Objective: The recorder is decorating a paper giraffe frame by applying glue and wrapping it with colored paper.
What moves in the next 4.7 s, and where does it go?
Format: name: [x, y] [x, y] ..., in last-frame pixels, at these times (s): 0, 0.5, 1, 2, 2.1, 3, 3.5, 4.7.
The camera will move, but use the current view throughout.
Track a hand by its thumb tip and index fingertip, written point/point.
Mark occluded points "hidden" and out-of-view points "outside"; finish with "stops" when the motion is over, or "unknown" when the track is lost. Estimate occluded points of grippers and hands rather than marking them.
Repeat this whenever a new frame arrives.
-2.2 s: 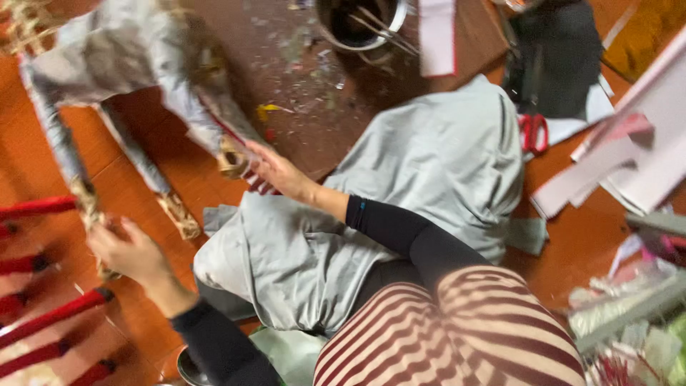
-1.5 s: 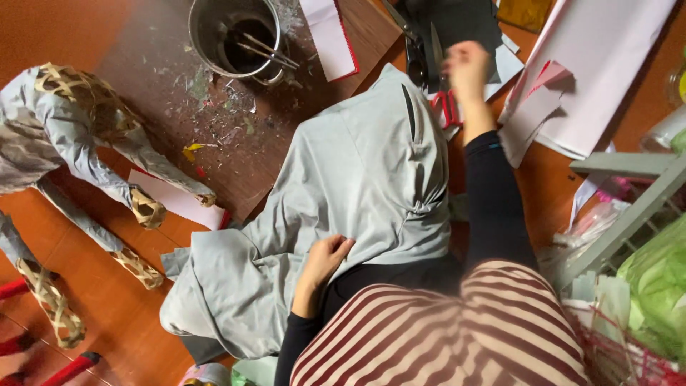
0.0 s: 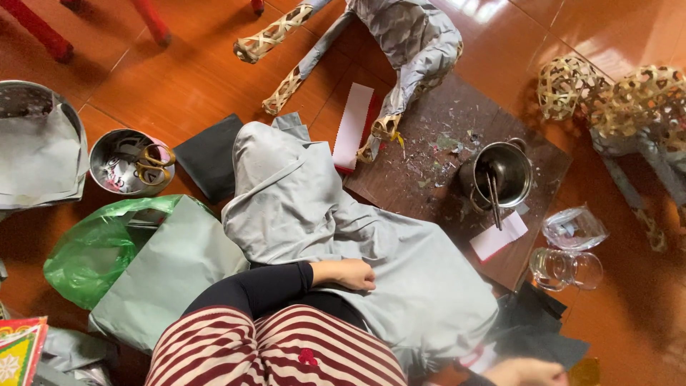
paper-covered bamboo giraffe frame: [402, 38] [415, 45] [405, 54] [399, 59] [399, 59] [399, 59] [399, 59] [417, 115]
black paper square: [531, 338] [508, 233] [433, 214] [381, 225] [393, 224] [362, 229] [360, 192] [383, 176]
left hand: [373, 289]/[367, 287] [365, 127]/[368, 131] [377, 144]/[376, 133] [357, 213]/[360, 210] [356, 211]/[358, 207] [341, 200]/[345, 196] [343, 174]/[350, 179] [393, 157]/[386, 146]
right hand: [581, 363]/[583, 364] [503, 267]/[503, 264] [447, 247]/[447, 244] [396, 250]/[395, 240] [416, 242]/[417, 233] [391, 228]/[387, 220] [409, 216]/[418, 205] [399, 162]/[407, 161]

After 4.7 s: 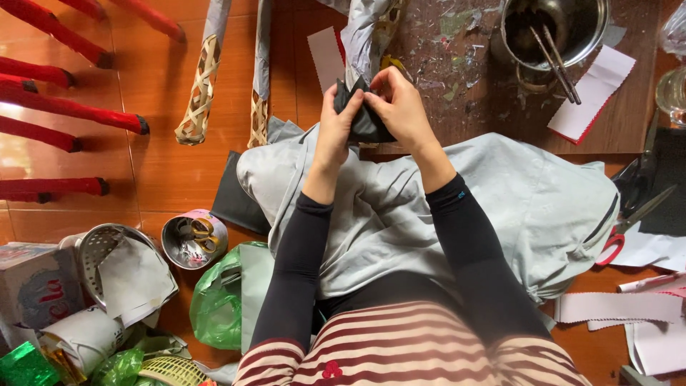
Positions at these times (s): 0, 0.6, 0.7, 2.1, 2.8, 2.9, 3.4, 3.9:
paper-covered bamboo giraffe frame: [362, 16] [366, 22] [368, 25] outside outside outside stops
black paper square: [364, 116] [377, 131] [383, 131] [352, 135] [368, 129] stops
red paper strip with white back: [618, 307] [618, 307] [618, 307] [618, 307] [623, 307] [622, 308] [432, 179] [404, 198]
left hand: [356, 93]/[349, 82] [376, 106]/[375, 93] [378, 106]/[377, 93] [350, 99]/[365, 99] [356, 95]/[368, 96] [352, 96]/[340, 82] [420, 169]/[427, 160] [404, 195]/[415, 162]
right hand: [366, 93]/[375, 85] [393, 159]/[383, 150] [377, 151]/[383, 134] [567, 177]/[580, 161] [564, 303]/[573, 303] [612, 306]/[614, 306] [420, 237]/[414, 231] [440, 160]/[446, 139]

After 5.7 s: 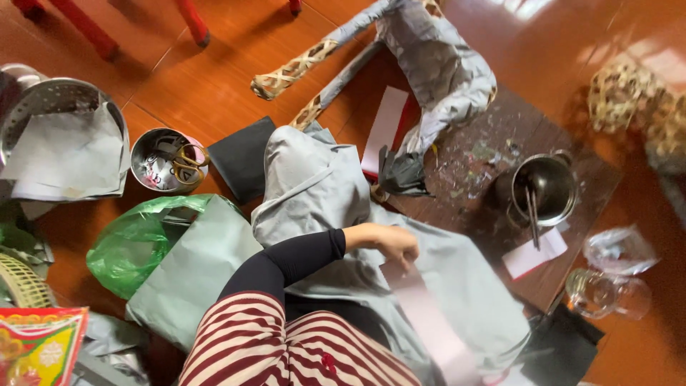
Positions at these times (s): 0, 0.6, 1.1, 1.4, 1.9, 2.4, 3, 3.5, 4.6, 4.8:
paper-covered bamboo giraffe frame: [434, 64] [434, 64] [434, 64] [434, 64] [434, 64] [455, 111] [463, 102] [461, 70] [460, 105] [467, 106]
black paper square: [402, 174] [402, 174] [402, 174] [402, 174] [422, 179] [422, 176] [427, 180] [414, 189] [399, 192] [401, 187]
red paper strip with white back: [429, 316] [436, 285] [559, 295] [540, 274] [545, 260] [545, 260] [545, 260] [556, 255] [486, 223] [485, 219]
long pale pink paper strip: [434, 327] [426, 288] [450, 311] [448, 305] [481, 338] stops
left hand: [402, 273]/[403, 266] [400, 257]/[402, 255] [402, 255]/[412, 251] [405, 246]/[412, 243] [413, 189]/[419, 193] [429, 179]/[427, 173] [445, 175]/[443, 176] [440, 180]/[440, 180] [421, 153]/[432, 168] [375, 155]/[385, 159]
right hand: [515, 357]/[528, 335] [443, 261]/[441, 255] [550, 187]/[551, 184] [542, 186]/[554, 179] [427, 202]/[444, 184] [439, 181]/[444, 177] [440, 171]/[443, 170] [527, 161]/[538, 160] [417, 185]/[427, 163] [415, 189]/[424, 164]

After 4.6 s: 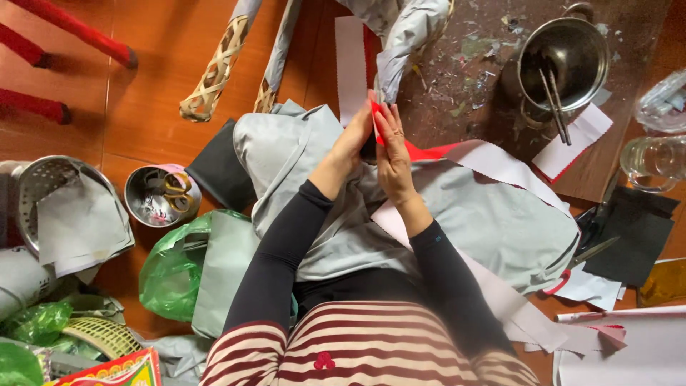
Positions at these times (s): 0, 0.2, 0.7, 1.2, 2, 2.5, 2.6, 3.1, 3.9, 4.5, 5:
paper-covered bamboo giraffe frame: [397, 21] [399, 23] [404, 40] [404, 40] [408, 48] [405, 23] [402, 16] outside outside outside outside
red paper strip with white back: [466, 153] [460, 152] [450, 149] [447, 147] [447, 151] [451, 142] [451, 138] [432, 127] [330, 30] [414, 107] [429, 111]
left hand: [374, 99]/[395, 108] [328, 119]/[342, 118] [362, 132]/[363, 134] [347, 128]/[354, 136] [398, 160]/[373, 112] [396, 143]/[386, 117] [396, 145]/[383, 115] [380, 127]/[373, 104] [393, 53]/[397, 16] [392, 125]/[392, 106] [393, 124]/[387, 104]
right hand: [377, 139]/[376, 112] [377, 143]/[373, 115] [372, 157]/[376, 120] [410, 143]/[405, 136] [399, 145]/[403, 143] [415, 155]/[406, 163] [413, 140]/[408, 125] [382, 105]/[375, 111] [378, 117]/[410, 82] [401, 111]/[405, 101] [420, 133]/[404, 131]

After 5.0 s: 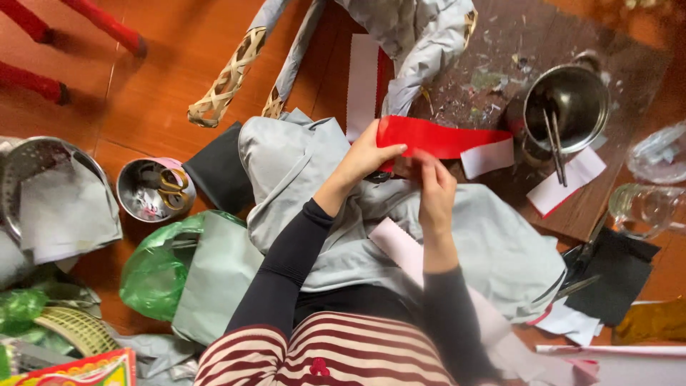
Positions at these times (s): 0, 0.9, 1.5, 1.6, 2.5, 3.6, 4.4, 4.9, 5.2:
paper-covered bamboo giraffe frame: [413, 30] [401, 30] [394, 16] [399, 17] [383, 12] [402, 4] [392, 10] [392, 15] [387, 15]
black paper square: [379, 177] [376, 177] [374, 176] [377, 176] hidden [378, 190] [378, 193] [368, 184] [368, 182]
red paper strip with white back: [439, 139] [433, 25] [433, 126] [444, 123] [457, 99] [401, 85] [417, 104] [403, 114] [401, 109]
left hand: [403, 149]/[398, 127] [462, 94]/[492, 70] [406, 130]/[386, 85] [408, 129]/[388, 86] [460, 126]/[481, 69] [419, 124]/[430, 75] [429, 90]/[430, 91] [423, 102]/[416, 103] [415, 107]/[395, 92]
right hand: [429, 160]/[413, 155] [396, 137]/[415, 117] [424, 138]/[407, 150] [424, 117]/[418, 111] [420, 117]/[419, 102] [433, 80]/[395, 73] [443, 106]/[436, 103] [380, 156]/[393, 135] [420, 120]/[398, 110]

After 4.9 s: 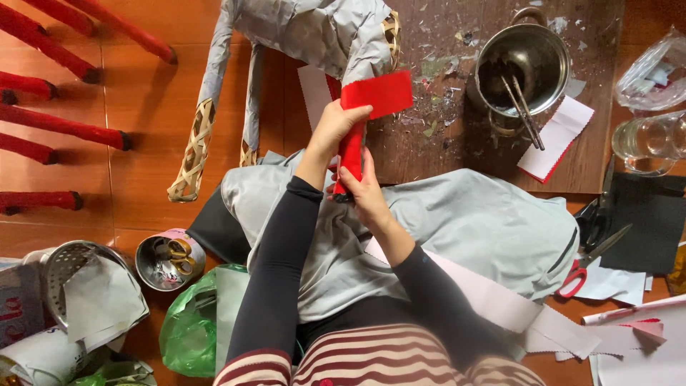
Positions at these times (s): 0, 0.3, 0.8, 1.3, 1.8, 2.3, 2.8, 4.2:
paper-covered bamboo giraffe frame: [316, 38] [315, 37] [312, 39] [319, 38] [320, 43] [315, 37] [304, 26] [304, 42]
black paper square: [343, 197] [346, 195] [352, 203] [353, 201] [359, 199] [355, 202] [356, 210] [359, 209]
red paper strip with white back: [356, 123] [356, 117] [359, 127] [360, 124] [359, 160] [355, 148] [359, 150] [358, 154]
pair of glue chopsticks: [522, 112] [522, 112] [522, 112] [522, 112] [522, 112] [522, 112] [519, 87] [336, 128]
left hand: [370, 106]/[368, 108] [368, 112]/[346, 104] [353, 107]/[371, 117] [374, 121]/[362, 110] [375, 128]/[357, 89] [338, 78]/[345, 76] [343, 77]/[356, 70] [300, 86]/[329, 87]
right hand: [343, 169]/[354, 145] [373, 124]/[354, 119] [409, 113]/[403, 112] [389, 124]/[388, 111] [353, 80]/[365, 99] [356, 83]/[352, 93] [513, 128]/[526, 101] [395, 164]/[371, 135]

